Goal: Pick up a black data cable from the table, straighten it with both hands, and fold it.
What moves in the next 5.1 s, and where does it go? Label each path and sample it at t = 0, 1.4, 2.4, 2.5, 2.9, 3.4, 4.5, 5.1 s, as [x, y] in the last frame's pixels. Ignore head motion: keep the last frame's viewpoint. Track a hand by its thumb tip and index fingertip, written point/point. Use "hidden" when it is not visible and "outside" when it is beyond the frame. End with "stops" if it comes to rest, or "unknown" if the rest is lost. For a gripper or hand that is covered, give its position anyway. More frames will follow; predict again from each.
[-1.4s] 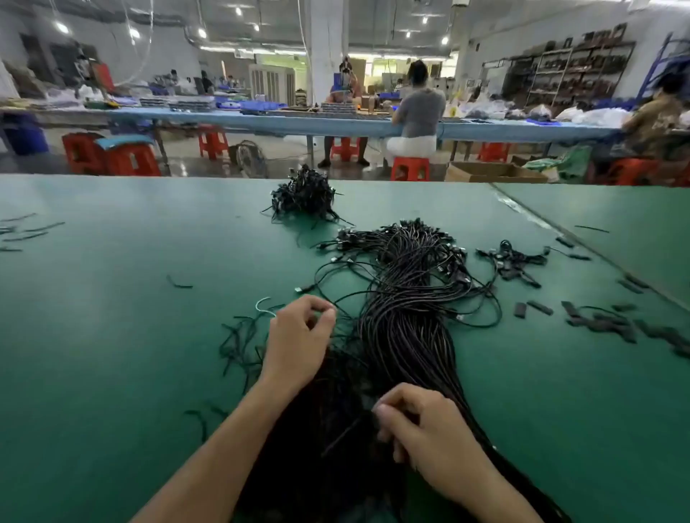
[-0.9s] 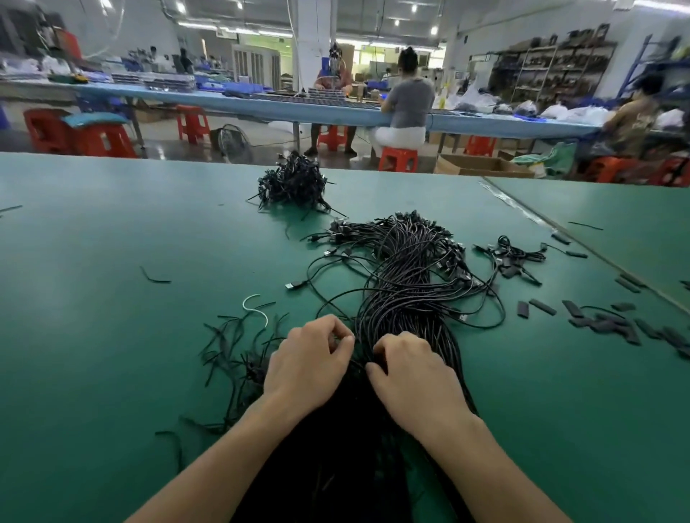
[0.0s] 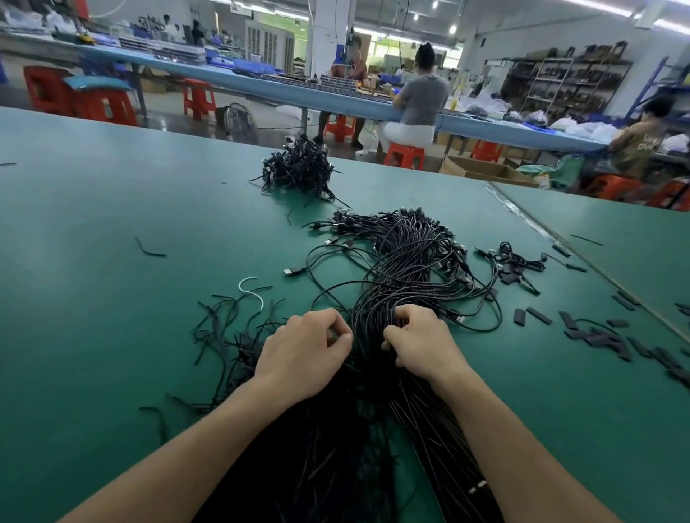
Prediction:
black USB data cable: hidden [333, 267] [332, 312] [332, 304] [357, 305] [326, 291] [324, 281] [350, 306]
left hand: [349, 330]/[345, 341] [342, 240]/[329, 256] [338, 232]/[375, 248] [338, 241]/[375, 254] [374, 268]/[380, 322] [330, 224]/[374, 239] [328, 226]/[356, 232] [386, 274]/[377, 322]
right hand: [389, 330]/[382, 326] [365, 322]/[375, 253] [344, 320]/[342, 341] [343, 328]/[348, 353] [359, 290]/[370, 300] [352, 316]/[345, 338] [334, 321]/[335, 345] [373, 305]/[386, 305]

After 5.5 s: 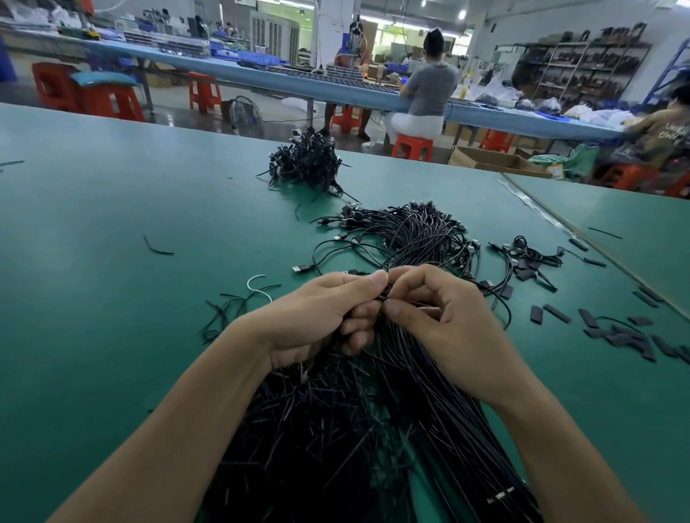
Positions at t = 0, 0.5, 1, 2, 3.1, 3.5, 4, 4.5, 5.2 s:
black USB data cable: [350, 321] [365, 323] [370, 312] [359, 279] [359, 334] [376, 332] [374, 334] [385, 307] [406, 303]
black twist tie: hidden hidden hidden hidden hidden [376, 313] [388, 300] [400, 288] [410, 300]
left hand: [386, 272]/[363, 313] [386, 251]/[417, 300] [376, 258]/[370, 325] [353, 238]/[324, 295] [373, 291]/[368, 330] [415, 382]/[403, 369] [388, 352]/[380, 345] [392, 292]/[403, 301] [399, 275]/[410, 297]
right hand: [381, 306]/[390, 302] [381, 282]/[385, 284] [379, 289]/[383, 289] [410, 298]/[416, 285] [371, 322]/[369, 324] [379, 325]/[379, 325] [382, 322]/[368, 319] [407, 286]/[415, 291] [406, 300]/[423, 301]

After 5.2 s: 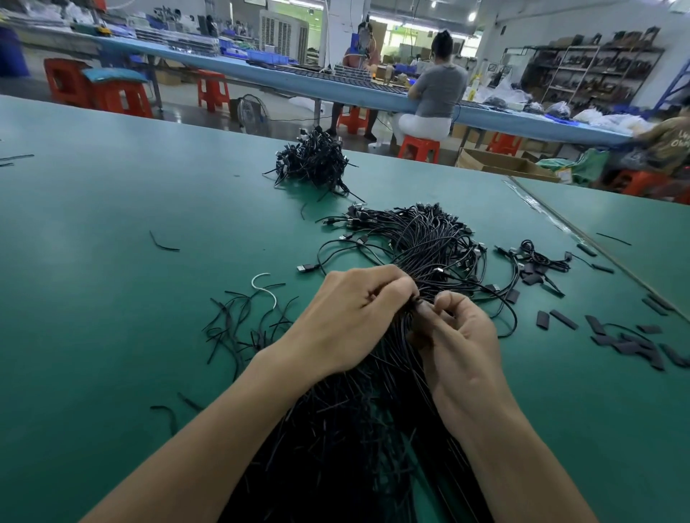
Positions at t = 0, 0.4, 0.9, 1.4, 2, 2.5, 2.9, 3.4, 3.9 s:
black USB data cable: [412, 305] [416, 284] [430, 315] [401, 294] [423, 290] [424, 321] [404, 334] [398, 316] [396, 303]
black twist tie: [416, 302] [414, 304] [420, 301] [410, 306] [412, 308] [410, 307] [408, 305] [407, 310] [387, 313]
left hand: [405, 277]/[416, 299] [412, 306]/[413, 262] [412, 306]/[417, 311] [410, 311]/[403, 301] [408, 322]/[405, 276] [421, 294]/[401, 288] [408, 300]/[397, 341] [375, 309]/[415, 296] [384, 325]/[391, 290]
right hand: [411, 303]/[429, 304] [411, 307]/[433, 308] [421, 293]/[447, 294] [410, 303]/[436, 308] [414, 304]/[433, 313] [417, 309]/[449, 318] [409, 305]/[440, 319] [409, 309]/[441, 323] [388, 314]/[417, 327]

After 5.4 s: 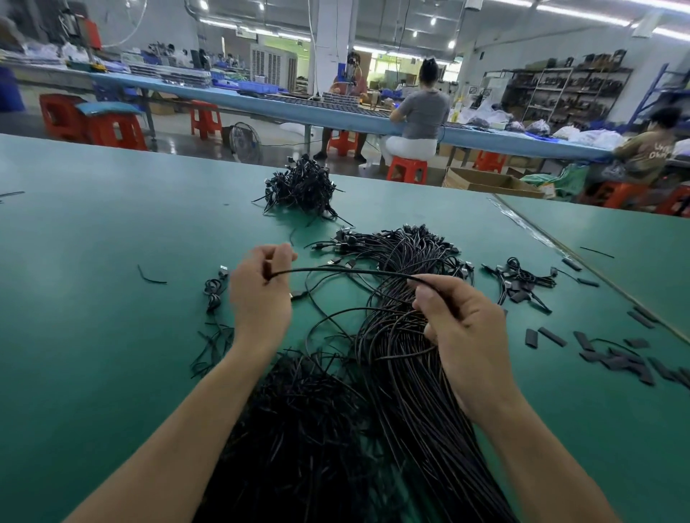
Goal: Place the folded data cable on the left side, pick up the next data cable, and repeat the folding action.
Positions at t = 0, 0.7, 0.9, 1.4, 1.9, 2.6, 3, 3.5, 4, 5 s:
black USB data cable: [345, 270] [368, 281] [379, 302] [317, 323] [342, 324] [340, 342] [313, 318] [349, 352] [325, 368] [332, 307]
left hand: [289, 242]/[297, 256] [360, 315]/[342, 362] [387, 307]/[381, 380] [329, 274]/[360, 276] [365, 283]/[334, 349] [363, 299]/[365, 373] [316, 242]/[354, 260] [370, 304]/[365, 372] [374, 315]/[345, 368] [333, 272]/[312, 329]
right hand: [414, 290]/[406, 285] [403, 277]/[375, 306] [394, 283]/[375, 317] [334, 352]/[349, 375] [378, 304]/[376, 320] [349, 325]/[364, 336] [344, 331]/[336, 348] [361, 341]/[366, 346] [362, 339]/[371, 339] [365, 316]/[358, 321]

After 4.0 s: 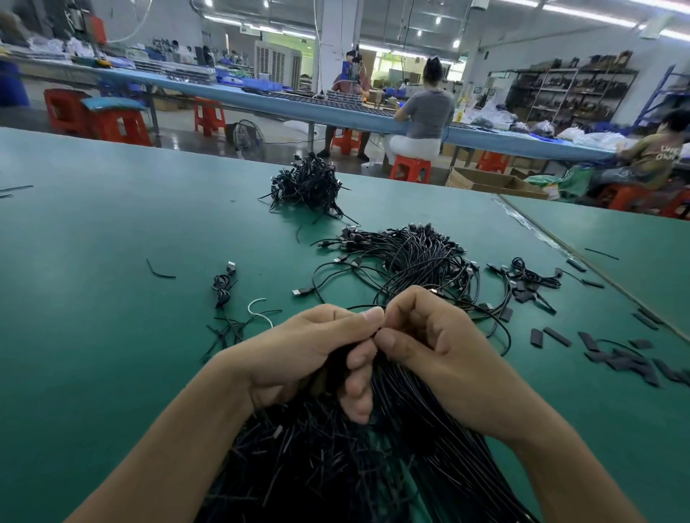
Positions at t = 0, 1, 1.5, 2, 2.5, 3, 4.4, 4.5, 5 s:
black USB data cable: [340, 361] [345, 302] [333, 299] [331, 295] [368, 325] [365, 318] [379, 354] [376, 364] [366, 356]
black twist tie: hidden hidden hidden [337, 368] [396, 332] [375, 310] hidden hidden hidden
left hand: [388, 311]/[360, 362] [346, 268]/[324, 324] [337, 271]/[297, 322] [326, 263]/[297, 321] [374, 289]/[342, 341] [358, 282]/[385, 306] [379, 353]/[377, 376] [392, 385]/[392, 388] [371, 362]/[362, 375]
right hand: [376, 334]/[384, 334] [379, 312]/[369, 317] [321, 392]/[326, 382] [327, 369]/[329, 377] [381, 314]/[382, 294] [366, 315]/[373, 308] [376, 336]/[383, 347] [373, 342]/[381, 353] [372, 355]/[364, 347]

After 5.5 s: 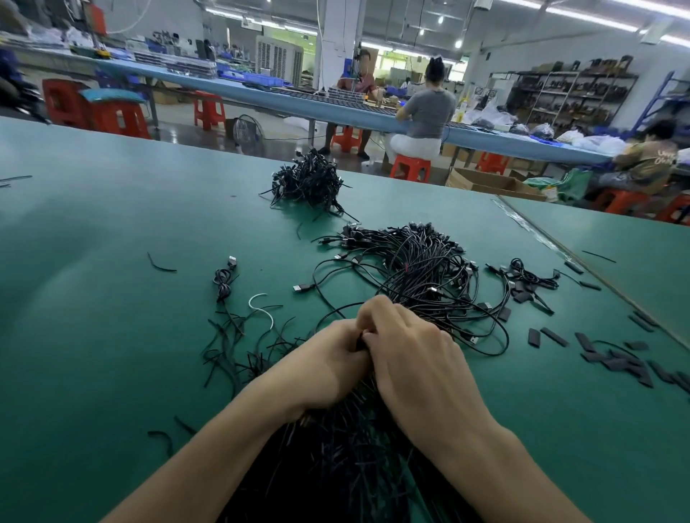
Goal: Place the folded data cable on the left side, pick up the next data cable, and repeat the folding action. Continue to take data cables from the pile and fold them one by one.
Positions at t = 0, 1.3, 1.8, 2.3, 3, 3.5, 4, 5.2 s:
black USB data cable: [361, 343] [391, 303] [375, 329] [395, 327] [388, 296] [373, 332] [403, 307] [226, 259]
black twist tie: hidden [395, 327] [393, 319] [415, 327] [386, 318] [381, 324] [397, 326] hidden
left hand: [368, 350]/[379, 360] [398, 328]/[375, 276] [370, 320]/[391, 312] [382, 338]/[408, 311] [392, 319]/[372, 323] [378, 280]/[371, 288] [408, 341]/[387, 326] [233, 270]/[231, 294]
right hand: [366, 340]/[363, 330] [397, 323]/[425, 330] [389, 326]/[404, 333] [400, 319]/[429, 326] [392, 314]/[425, 331] [382, 330]/[419, 343] [404, 318]/[443, 337] [382, 367]/[393, 346]

